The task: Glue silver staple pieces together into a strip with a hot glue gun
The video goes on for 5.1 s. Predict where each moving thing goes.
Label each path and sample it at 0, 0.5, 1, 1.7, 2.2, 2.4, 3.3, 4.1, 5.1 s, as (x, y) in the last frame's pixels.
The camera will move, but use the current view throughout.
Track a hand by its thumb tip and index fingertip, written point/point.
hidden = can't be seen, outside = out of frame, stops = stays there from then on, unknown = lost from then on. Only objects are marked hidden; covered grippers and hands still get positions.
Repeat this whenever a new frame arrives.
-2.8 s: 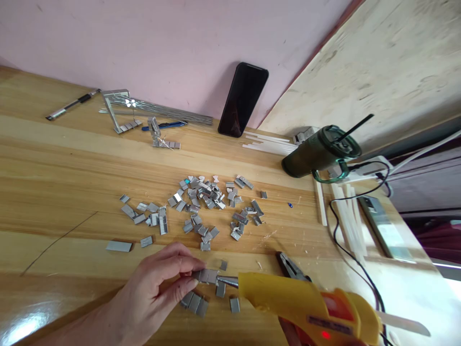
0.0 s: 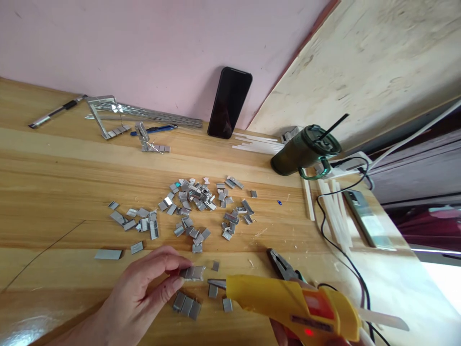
yellow hot glue gun: hidden (305, 233) (297, 222) stops
narrow silver staple strip: (192, 273) (189, 266) (191, 267) (192, 263) (192, 264) stops
small silver staple piece: (215, 266) (215, 266) (215, 266) (210, 265) (205, 264) stops
left hand: (183, 275)/(193, 272) (178, 270)/(186, 261) (180, 264)/(188, 265) (178, 259)/(189, 260) (179, 260)/(189, 261) (180, 261)/(189, 260) stops

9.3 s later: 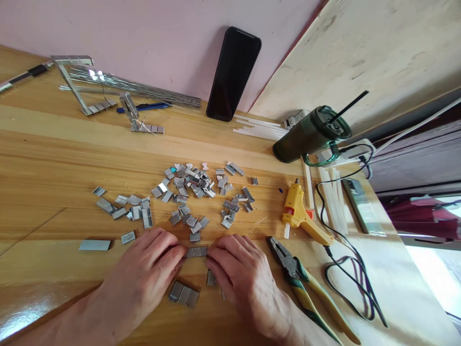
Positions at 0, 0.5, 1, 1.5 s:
small silver staple piece: (210, 278) (210, 278) (210, 278) (218, 269)
left hand: (176, 252)/(184, 258) (175, 250)/(182, 249) (173, 260)/(181, 254) (175, 261)/(183, 257)
right hand: (210, 256)/(205, 260) (227, 243)/(223, 249) (221, 278)/(216, 276) (218, 270)/(219, 272)

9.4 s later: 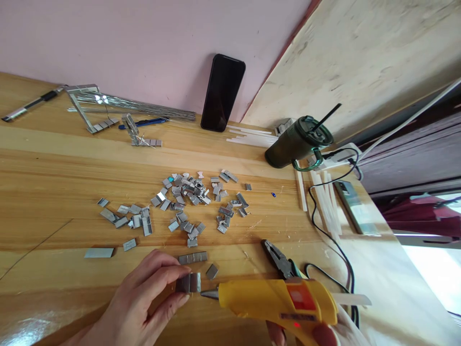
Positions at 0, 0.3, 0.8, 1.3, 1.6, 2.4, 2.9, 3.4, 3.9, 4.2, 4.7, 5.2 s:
yellow hot glue gun: (283, 304) (289, 291) (298, 273) (291, 210) stops
wide silver staple strip: (188, 283) (188, 286) (190, 290) (192, 292) (192, 292) (193, 294) (193, 294) (195, 293) stops
small silver staple piece: (219, 295) (219, 295) (219, 295) (219, 295) (219, 295) (210, 290) (206, 289) stops
left hand: (182, 287)/(191, 276) (182, 291)/(191, 281) (181, 292)/(190, 286) (183, 289)/(194, 285) (185, 289)/(190, 292) (183, 284)/(192, 291) stops

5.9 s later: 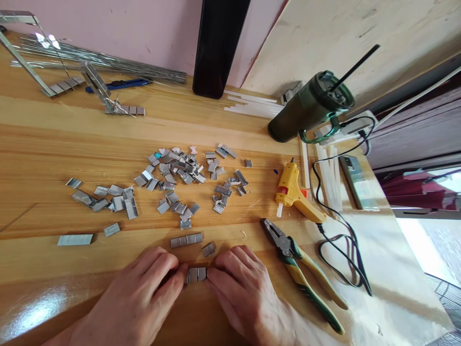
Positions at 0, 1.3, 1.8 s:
left hand: (173, 276)/(188, 273) (190, 308)/(186, 269) unknown
right hand: (213, 273)/(211, 287) (217, 273)/(222, 281) (210, 291)/(222, 298)

